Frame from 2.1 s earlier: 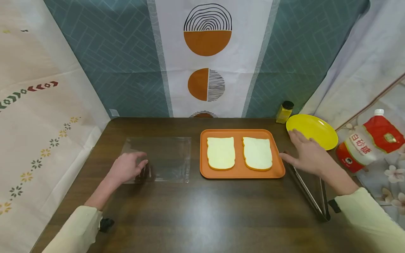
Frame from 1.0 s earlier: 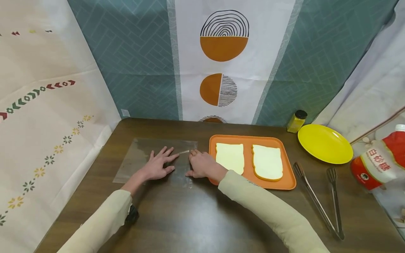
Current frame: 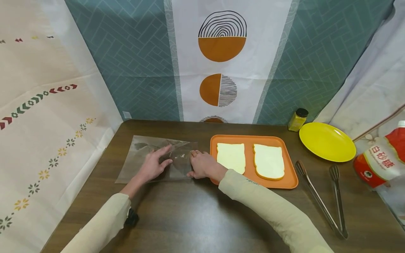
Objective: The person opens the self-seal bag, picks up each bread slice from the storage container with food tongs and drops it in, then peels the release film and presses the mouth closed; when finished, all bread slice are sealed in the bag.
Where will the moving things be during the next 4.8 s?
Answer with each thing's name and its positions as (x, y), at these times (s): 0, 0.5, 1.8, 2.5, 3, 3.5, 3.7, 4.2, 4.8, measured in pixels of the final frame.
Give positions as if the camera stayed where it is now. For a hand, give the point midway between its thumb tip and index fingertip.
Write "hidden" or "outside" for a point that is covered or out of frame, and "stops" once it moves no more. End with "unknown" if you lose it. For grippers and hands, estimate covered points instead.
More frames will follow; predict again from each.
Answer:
metal food tongs: (329, 199) (329, 199) (329, 199) (329, 199) (329, 199) (329, 200) (325, 196) (293, 200) (278, 200)
right hand: (186, 165) (186, 165) (205, 162) (334, 187) (330, 189) (328, 188) (323, 186) (291, 192) (276, 192)

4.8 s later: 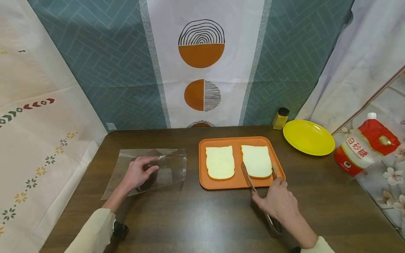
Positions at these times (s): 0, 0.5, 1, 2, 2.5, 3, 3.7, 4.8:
clear self-seal plastic bag: (148, 171) (148, 172) (149, 172) (149, 171) (151, 170) (155, 169) stops
metal food tongs: (266, 197) (265, 194) (267, 195) (250, 180) (227, 174) (209, 169) (193, 165) (188, 164)
white bread slice: (257, 162) (257, 162) (258, 157) (211, 160) (188, 168) (172, 167) (162, 165) (157, 165)
right hand: (265, 190) (262, 190) (263, 192) (243, 179) (221, 175) (204, 170) (189, 166) (183, 165)

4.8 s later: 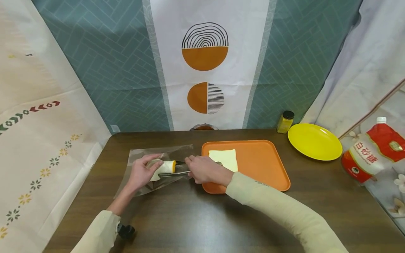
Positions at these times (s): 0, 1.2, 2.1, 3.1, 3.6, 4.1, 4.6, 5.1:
metal food tongs: (190, 167) (187, 165) (182, 166) (189, 165) (220, 168) (239, 185) (235, 203) (229, 204)
right hand: (185, 168) (183, 166) (178, 167) (186, 169) (212, 171) (233, 185) (231, 195) (227, 192)

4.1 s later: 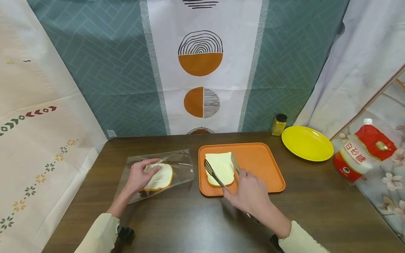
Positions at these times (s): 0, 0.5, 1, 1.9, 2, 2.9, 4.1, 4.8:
metal food tongs: (235, 186) (231, 204) (226, 205) (226, 204) (227, 204) (233, 201) (243, 183) (239, 176)
white bread slice: (220, 169) (220, 169) (220, 169) (220, 170) (220, 169) (222, 164) (208, 163) (200, 166)
right hand: (230, 186) (228, 196) (224, 193) (223, 195) (224, 196) (229, 197) (242, 185) (235, 177)

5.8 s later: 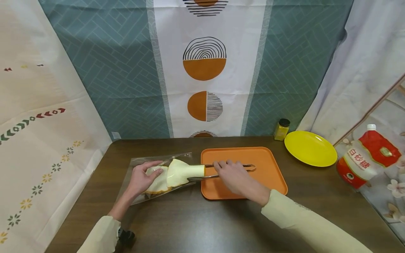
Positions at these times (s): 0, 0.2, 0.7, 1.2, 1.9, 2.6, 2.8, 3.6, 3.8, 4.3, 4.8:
metal food tongs: (221, 171) (214, 171) (201, 171) (191, 171) (184, 173) (181, 175) (180, 175) (182, 175) (184, 175) (189, 175) (200, 176)
white bread slice: (184, 172) (177, 173) (167, 173) (161, 173) (158, 174) (158, 175) (158, 175) (161, 176) (162, 176) stops
right hand: (217, 170) (210, 170) (196, 170) (187, 172) (180, 173) (177, 174) (177, 175) (180, 177) (181, 177) (185, 180) (194, 179)

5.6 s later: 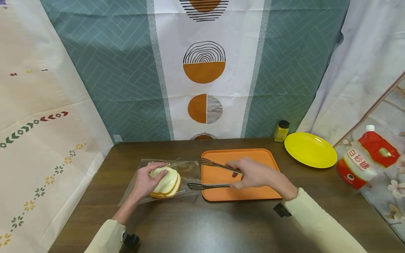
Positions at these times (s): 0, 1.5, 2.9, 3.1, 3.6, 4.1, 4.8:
metal food tongs: (229, 176) (302, 192) (321, 209) stops
right hand: (226, 179) (301, 192) (322, 210) (322, 211) (322, 209) (273, 208) (184, 207)

